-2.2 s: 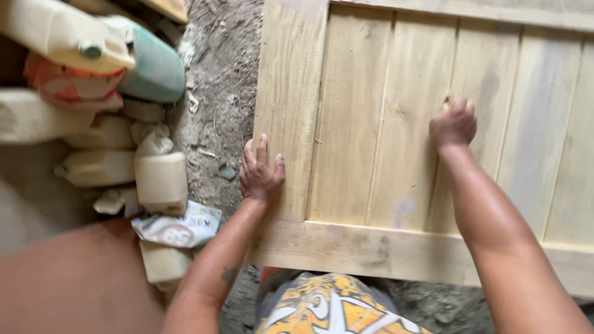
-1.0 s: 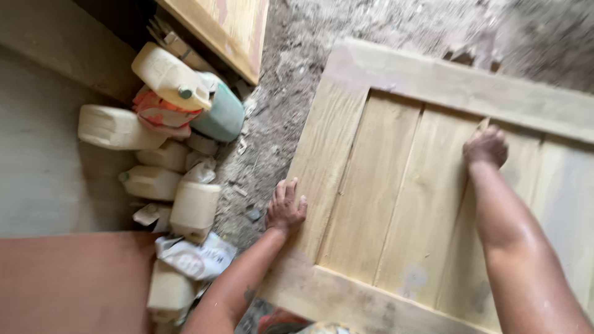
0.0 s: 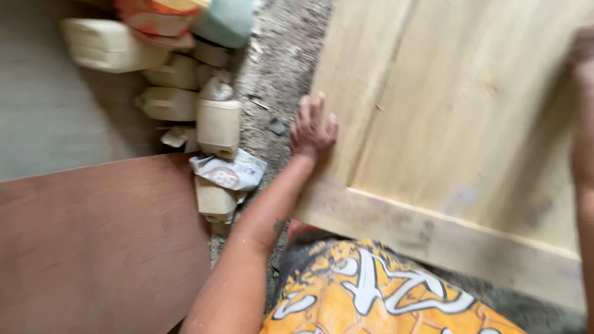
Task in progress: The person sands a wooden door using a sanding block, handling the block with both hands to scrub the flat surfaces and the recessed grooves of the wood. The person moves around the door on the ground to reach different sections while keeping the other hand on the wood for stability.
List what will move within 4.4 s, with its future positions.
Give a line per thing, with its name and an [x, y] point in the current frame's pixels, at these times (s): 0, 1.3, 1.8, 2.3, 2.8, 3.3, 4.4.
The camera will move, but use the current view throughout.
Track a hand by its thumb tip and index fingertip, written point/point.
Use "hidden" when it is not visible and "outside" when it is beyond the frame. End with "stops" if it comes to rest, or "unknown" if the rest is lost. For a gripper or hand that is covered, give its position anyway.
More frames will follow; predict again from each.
thin sanding block: hidden [508, 179] [535, 175] [574, 169] [511, 163] hidden [572, 70]

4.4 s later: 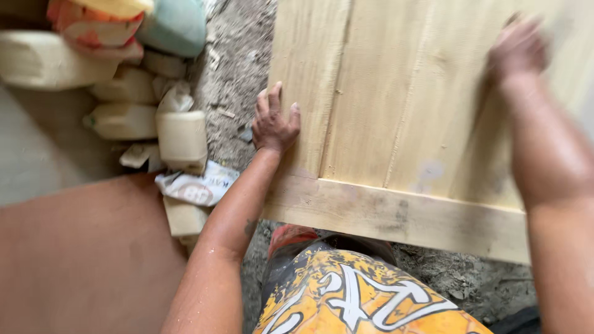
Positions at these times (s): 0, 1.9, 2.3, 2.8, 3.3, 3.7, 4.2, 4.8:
thin sanding block: [512, 20] hidden [462, 151] outside [454, 156] [401, 125] [402, 115] [402, 102]
left hand: [294, 107]/[276, 83] [288, 109]/[271, 83] [290, 111]/[274, 86] [286, 106]/[269, 83] [286, 107]/[270, 83] [285, 106]/[276, 86] [280, 107]/[271, 89] [280, 109]/[270, 90]
right hand: [504, 28]/[518, 35] [509, 11]/[521, 18] [458, 152]/[471, 159] outside [446, 164]/[457, 168] [397, 128]/[408, 131] outside [400, 106]/[413, 107]

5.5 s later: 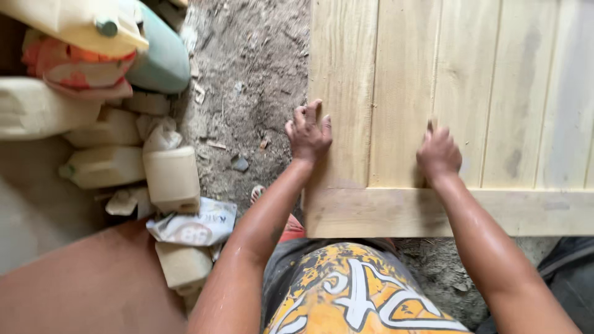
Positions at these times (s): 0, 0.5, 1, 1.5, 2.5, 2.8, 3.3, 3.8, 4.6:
thin sanding block: [432, 127] [374, 141] [375, 11] [374, 103] [385, 84] [381, 96] [365, 169] [379, 46] [383, 27]
left hand: [328, 119]/[319, 99] [185, 242]/[181, 238] [151, 221]/[133, 206] outside [379, 81]/[380, 87] [378, 80]/[380, 87] [360, 146]/[363, 153] [379, 39]/[385, 50] [382, 18]/[384, 20]
right hand: [428, 130]/[440, 134] [373, 149]/[378, 151] [379, 28]/[379, 33] [373, 115]/[374, 117] [375, 183]/[382, 204] [361, 216]/[364, 240] [361, 217]/[365, 235] [358, 215]/[364, 233] [354, 216]/[365, 234]

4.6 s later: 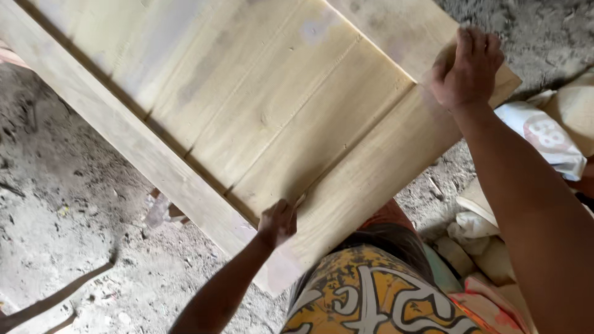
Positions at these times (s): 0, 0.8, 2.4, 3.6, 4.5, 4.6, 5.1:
thin sanding block: [298, 202] [287, 215] [316, 185] [360, 138] [390, 109] [399, 99] [305, 201]
left hand: [296, 209]/[295, 207] [282, 226]/[283, 219] [310, 197]/[312, 186] [353, 141]/[348, 147] [373, 127]/[376, 117] [397, 106]/[400, 97] [302, 206]/[302, 204]
right hand: [450, 66]/[463, 37] [451, 55]/[463, 22] [454, 64]/[467, 37] [454, 66]/[478, 27] [454, 65]/[475, 30] [458, 61]/[479, 27] [456, 64]/[472, 37]

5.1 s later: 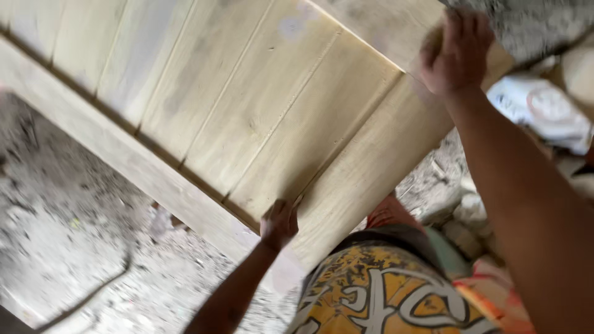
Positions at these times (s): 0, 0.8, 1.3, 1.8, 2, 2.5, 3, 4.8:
thin sanding block: [297, 201] [293, 213] [412, 79] [298, 197] [346, 152] [323, 177] [353, 146] [407, 84]
left hand: [295, 207]/[294, 205] [289, 228]/[290, 219] [405, 97]/[405, 89] [294, 173]/[293, 170] [326, 157]/[326, 154] [317, 191]/[318, 187] [347, 156]/[350, 142] [388, 99]/[392, 102]
right hand: [438, 52]/[453, 23] [443, 50]/[454, 20] [446, 48]/[465, 13] [445, 49]/[455, 18] [445, 46]/[463, 8] [447, 39]/[460, 12] [446, 44]/[463, 9] [447, 56]/[454, 55]

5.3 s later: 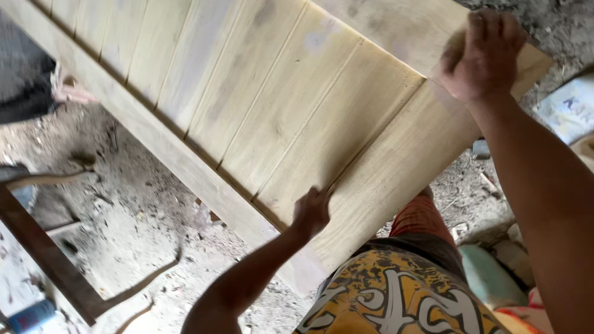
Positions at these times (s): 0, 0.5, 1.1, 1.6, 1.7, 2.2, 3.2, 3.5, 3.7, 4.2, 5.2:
thin sanding block: [330, 192] [362, 159] [317, 207] [380, 135] [383, 146] [342, 191] [333, 206] [331, 202] [384, 137] [324, 215] [312, 220]
left hand: [329, 200]/[332, 192] [351, 176]/[360, 158] [307, 224]/[308, 221] [376, 144]/[368, 145] [363, 170]/[348, 165] [299, 258]/[281, 265] [306, 261]/[291, 269] [306, 261]/[288, 268] [311, 259]/[294, 266] [310, 261]/[293, 266] [309, 255]/[289, 259]
right hand: [454, 56]/[472, 26] [421, 89]/[414, 87] [345, 194]/[336, 184] [386, 149]/[375, 144] [385, 146]/[378, 143] [345, 192]/[341, 192] [337, 208]/[337, 205] [333, 211]/[335, 205] [386, 149]/[387, 146] [333, 209]/[335, 204] [356, 168]/[346, 172]

